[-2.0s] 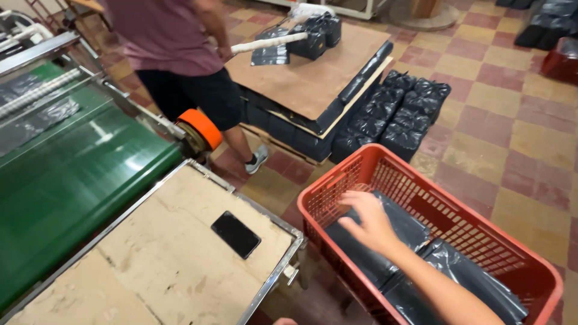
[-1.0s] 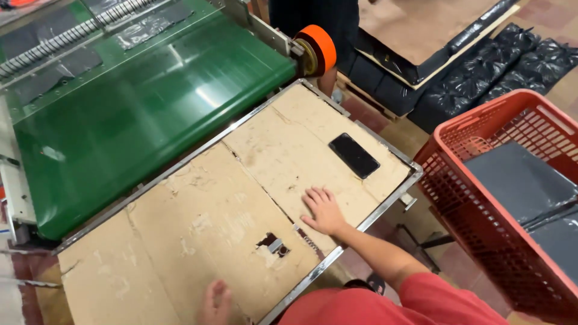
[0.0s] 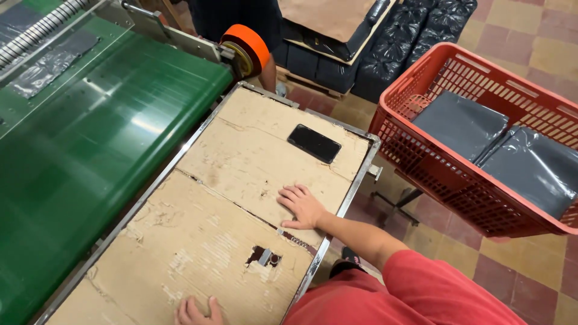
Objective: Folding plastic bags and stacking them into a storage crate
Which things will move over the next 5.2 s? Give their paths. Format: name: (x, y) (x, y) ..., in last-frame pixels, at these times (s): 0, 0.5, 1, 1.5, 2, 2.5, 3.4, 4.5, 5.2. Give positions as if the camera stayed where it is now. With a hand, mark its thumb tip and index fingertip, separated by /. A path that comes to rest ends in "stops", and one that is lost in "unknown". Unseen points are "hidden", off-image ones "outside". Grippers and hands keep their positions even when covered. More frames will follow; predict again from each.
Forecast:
left hand: (212, 294)/(191, 295) (209, 293)/(189, 294) (205, 293)/(187, 295) (204, 293)/(186, 294) (204, 294)/(186, 295) (288, 249)/(287, 243) (368, 277)/(380, 253) outside outside

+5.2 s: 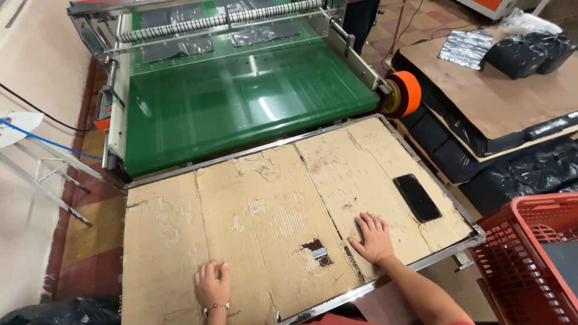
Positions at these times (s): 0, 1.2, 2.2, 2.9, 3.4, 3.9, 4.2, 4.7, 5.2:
left hand: (224, 264)/(221, 264) (226, 266)/(223, 269) (246, 266)/(224, 247) (259, 266)/(234, 250) (379, 301)/(388, 270) (400, 296)/(407, 298) (394, 295)/(404, 294) (377, 293)/(384, 269) (241, 248)/(240, 244)
right hand: (348, 239)/(356, 217) (349, 237)/(356, 216) (342, 232)/(356, 222) (342, 232)/(350, 222) (324, 216)/(338, 207) stops

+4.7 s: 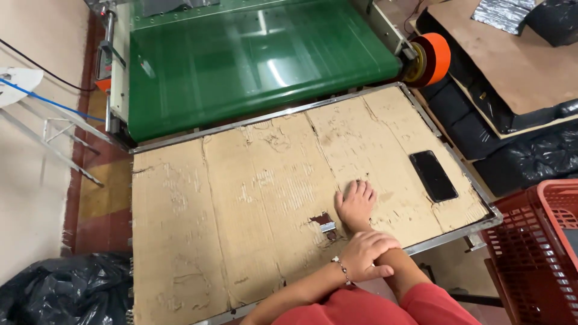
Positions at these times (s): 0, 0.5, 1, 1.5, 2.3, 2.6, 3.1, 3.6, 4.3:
left hand: (392, 271)/(400, 247) (251, 216)/(250, 212) (219, 230)/(213, 226) stops
right hand: (339, 192)/(354, 181) (335, 193)/(351, 181) (344, 200)/(354, 184) (349, 199)/(362, 183) stops

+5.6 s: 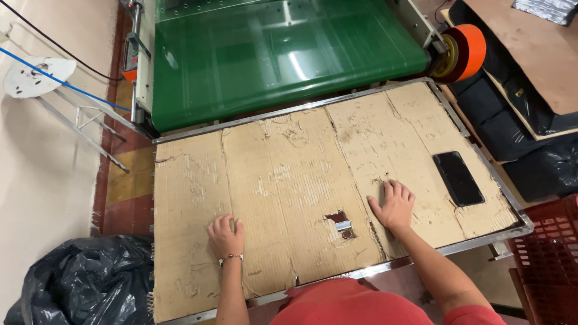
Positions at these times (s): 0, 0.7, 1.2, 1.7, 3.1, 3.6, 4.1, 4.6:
left hand: (239, 222)/(233, 219) (282, 226)/(280, 217) (412, 284)/(421, 252) (426, 278)/(447, 274) (403, 240)/(397, 223) (330, 227)/(324, 206) (270, 225)/(257, 211) (269, 226)/(257, 213)
right hand: (368, 198)/(384, 183) (367, 197)/(375, 187) (364, 188)/(375, 186) (363, 188)/(376, 186) (360, 191)/(375, 186) (360, 191)/(375, 187) (356, 192)/(360, 184) (354, 193)/(358, 184)

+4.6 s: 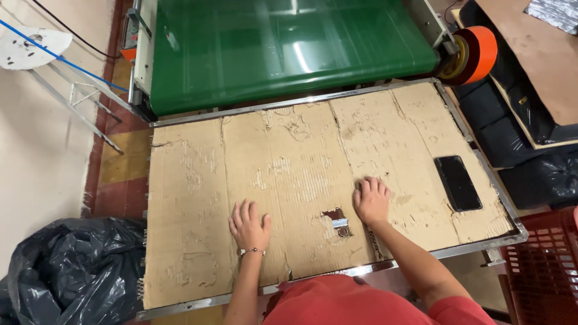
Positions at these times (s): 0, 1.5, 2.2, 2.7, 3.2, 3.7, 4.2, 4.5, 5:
stack of black plastic bags: outside outside outside outside (201, 82) (89, 256) (222, 174) (219, 168) (221, 183)
stack of black plastic bags: outside outside outside outside (350, 92) (365, 121) stops
left hand: (267, 218)/(255, 204) (267, 218)/(255, 205) (257, 131)/(253, 131) (220, 105)/(233, 110) (214, 177)/(219, 192) (170, 309)/(156, 291) (187, 216)/(170, 220) (186, 242)/(184, 248) (238, 217)/(220, 203)
right hand: (355, 191)/(360, 182) (353, 190)/(359, 182) (357, 125)/(359, 125) (372, 82)/(359, 96) (384, 180)/(378, 187) (294, 283)/(297, 278) (290, 163)/(298, 163) (302, 209)/(306, 205) (290, 165)/(299, 154)

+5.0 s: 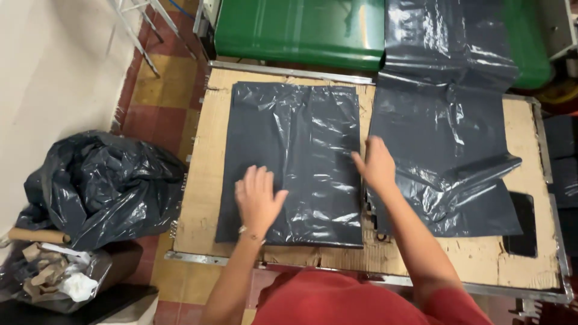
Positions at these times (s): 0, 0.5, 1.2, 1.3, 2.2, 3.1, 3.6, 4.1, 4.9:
stack of black plastic bags: (294, 162) (291, 161) (290, 203) (286, 206) (278, 218) (258, 211) stops
stack of black plastic bags: (444, 122) (444, 122) (444, 122) (444, 122) (444, 122) (444, 122) (457, 143) (472, 128) (485, 106)
left hand: (286, 193)/(272, 174) (307, 180)/(300, 163) (232, 160)/(222, 157) (254, 170)/(239, 157) (277, 279)/(262, 276) (346, 193)/(336, 183) (364, 190)/(372, 184) (372, 197)/(374, 169) (397, 165)/(395, 158)
right hand: (353, 154)/(366, 145) (329, 111)/(336, 91) (335, 248)/(333, 225) (320, 241)/(321, 209) (268, 282)/(267, 255) (507, 172)/(529, 171) (538, 161)/(534, 156) (535, 153)/(527, 153) (572, 172)/(567, 175)

